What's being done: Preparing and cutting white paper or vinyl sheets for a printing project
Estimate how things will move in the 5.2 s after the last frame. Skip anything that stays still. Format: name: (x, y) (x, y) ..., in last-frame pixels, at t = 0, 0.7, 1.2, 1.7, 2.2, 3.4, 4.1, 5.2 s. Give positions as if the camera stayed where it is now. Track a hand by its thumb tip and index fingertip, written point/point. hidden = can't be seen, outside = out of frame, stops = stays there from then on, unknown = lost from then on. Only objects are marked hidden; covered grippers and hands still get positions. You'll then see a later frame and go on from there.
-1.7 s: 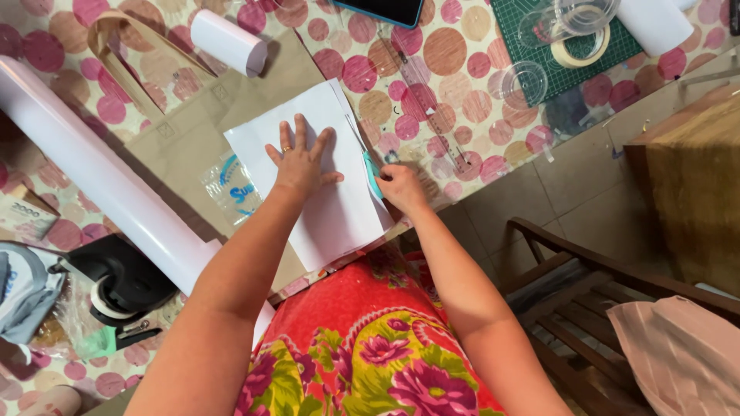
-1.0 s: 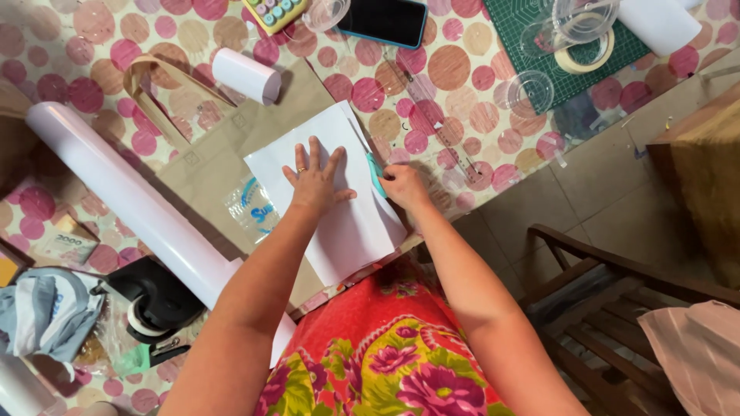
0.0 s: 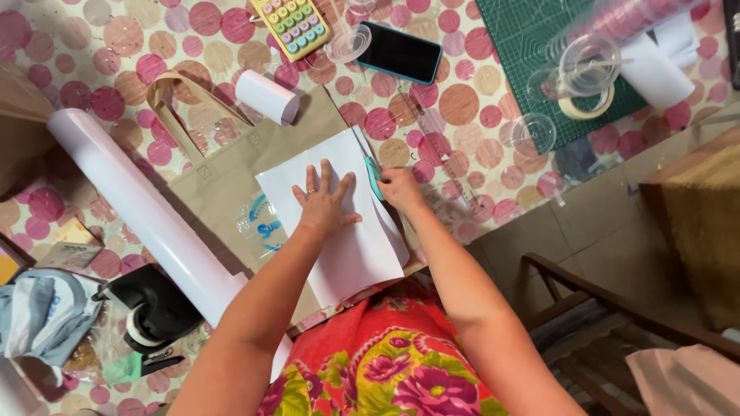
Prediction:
turquoise scissors: (372, 171) (493, 139) stops
small curled white paper roll: (267, 97) (267, 97) (267, 97) (267, 98) outside outside outside hidden
thin white paper strip: (361, 141) (393, 164) (400, 152) hidden hidden hidden hidden hidden
matte white paper sheet: (338, 225) (338, 225) (341, 232) (344, 230) (351, 224) (366, 188) (362, 190) outside
glossy white vinyl sheet: hidden hidden hidden hidden hidden hidden (391, 105) (258, 232)
left hand: (361, 221)/(352, 176) (331, 194)/(314, 145) (309, 186)/(312, 175) (310, 194)/(313, 181) (292, 203)/(293, 196) (311, 178)/(317, 174) (343, 215)/(318, 200) (232, 244)/(225, 232)
right hand: (372, 182)/(379, 184) (391, 173)/(402, 151) (387, 147)/(389, 131) (292, 103)/(283, 84) outside (443, 121)/(454, 89) (420, 166)/(418, 153) (502, 65)/(495, 62)

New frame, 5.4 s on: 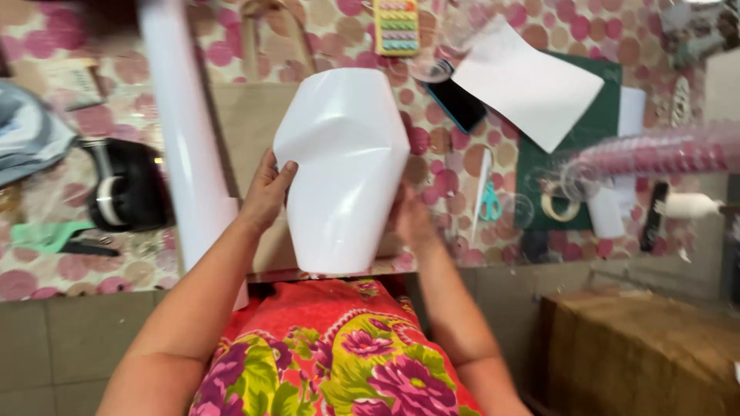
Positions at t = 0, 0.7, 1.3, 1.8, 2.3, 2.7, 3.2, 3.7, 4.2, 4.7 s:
clear plastic ruler: (450, 183) (450, 183) (369, 215) (358, 213) (349, 217) (363, 217) (340, 220) (324, 222) (313, 226) (324, 224)
left hand: (290, 160)/(288, 147) (322, 216)/(340, 205) (324, 203)/(338, 193) (315, 181)/(344, 180) (316, 189)/(347, 179) (312, 185)/(346, 180) (315, 187)/(347, 179) (311, 184)/(347, 179) (315, 186)/(347, 179) (310, 180)/(345, 180)
right hand: (420, 193)/(413, 178) (431, 183)/(458, 172) (385, 235)/(386, 218) (359, 237)/(366, 218) (353, 241)/(358, 221) (359, 243)/(367, 225) (343, 246)/(349, 226) (331, 248)/(333, 227) (324, 251)/(322, 229) (331, 250)/(332, 227)

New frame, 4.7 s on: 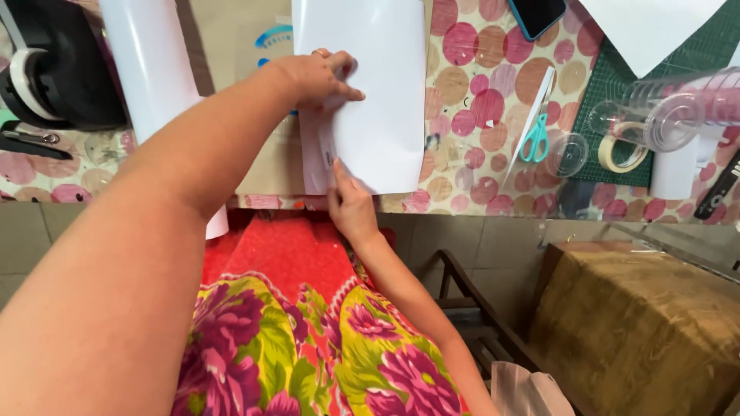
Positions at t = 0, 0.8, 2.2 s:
clear plastic ruler: (327, 153) (341, 141) (343, 141)
right hand: (333, 185)/(337, 158) (338, 177)/(344, 151) (345, 175)/(347, 148)

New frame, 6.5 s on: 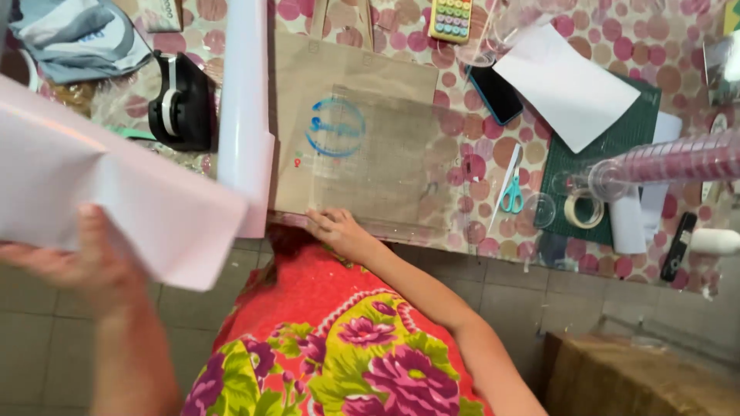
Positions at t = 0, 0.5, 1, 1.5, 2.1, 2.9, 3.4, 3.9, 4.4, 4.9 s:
glossy white vinyl sheet: (110, 191) (186, 126) (195, 135) (200, 147) (339, 206) (387, 139) (373, 156) (366, 151) (367, 149) (364, 144)
clear plastic sheet: (387, 162) (394, 170) (372, 165) (389, 164) (431, 141) stops
left hand: (93, 207)/(13, 220) (208, 165)/(132, 169) (183, 164)/(128, 166) (196, 178)/(141, 181) (338, 218)/(321, 194) (360, 144)/(350, 113) (336, 164)/(313, 138) (347, 178)/(348, 133) (347, 177)/(350, 129) (342, 185)/(349, 129)
right hand: (324, 238)/(307, 226) (384, 207)/(392, 194) (432, 221)/(439, 215) (440, 117)/(438, 104) (425, 131)/(417, 119) (425, 133)/(382, 140) (392, 159)/(412, 148) (388, 157)/(414, 145) (391, 159)/(416, 148) (390, 198)/(411, 172)

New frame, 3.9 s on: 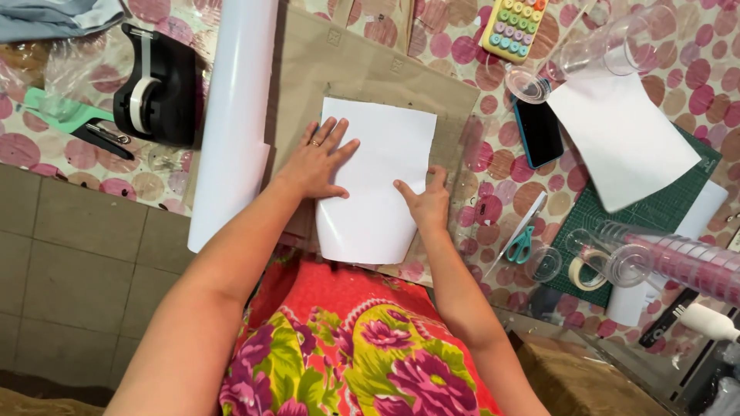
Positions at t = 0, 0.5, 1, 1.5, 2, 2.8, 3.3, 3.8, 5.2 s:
black tape dispenser: (157, 87) (157, 87) (157, 87) (157, 87) (157, 87) (157, 87) (142, 94) (116, 89) (389, 185)
left hand: (346, 197)/(357, 144) (346, 196)/(361, 141) (339, 204)/(359, 140) (335, 204)/(359, 141) (336, 204)/(360, 142) (334, 203)/(360, 141) (359, 152)/(362, 126) (351, 191)/(368, 179) (392, 192)/(388, 153)
right hand: (396, 184)/(429, 172) (400, 184)/(430, 174) (389, 229)/(419, 205) (325, 253)/(314, 233) (322, 256)/(311, 235) (324, 256)/(314, 232) (160, 99)/(107, 91) (164, 101)/(110, 80) (412, 205)/(416, 194)

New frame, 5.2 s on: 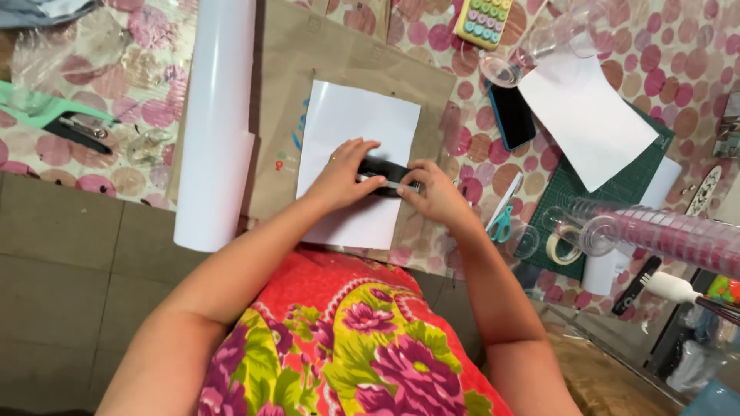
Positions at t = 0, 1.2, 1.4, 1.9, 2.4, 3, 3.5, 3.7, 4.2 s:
left hand: (382, 184)/(376, 146) (332, 135)/(338, 117) (327, 129)/(331, 108) (325, 128)/(331, 108) (382, 183)/(381, 148) (395, 192)/(394, 162) (385, 141)/(401, 126) (385, 145)/(403, 125) (387, 136)/(402, 125)
right hand: (402, 196)/(404, 186) (358, 105)/(358, 99) (328, 98)/(330, 96) (330, 93)/(336, 92) (405, 190)/(407, 186) (423, 199)/(427, 194) (418, 115)/(421, 111) (412, 115)/(417, 113) (431, 118)/(443, 112)

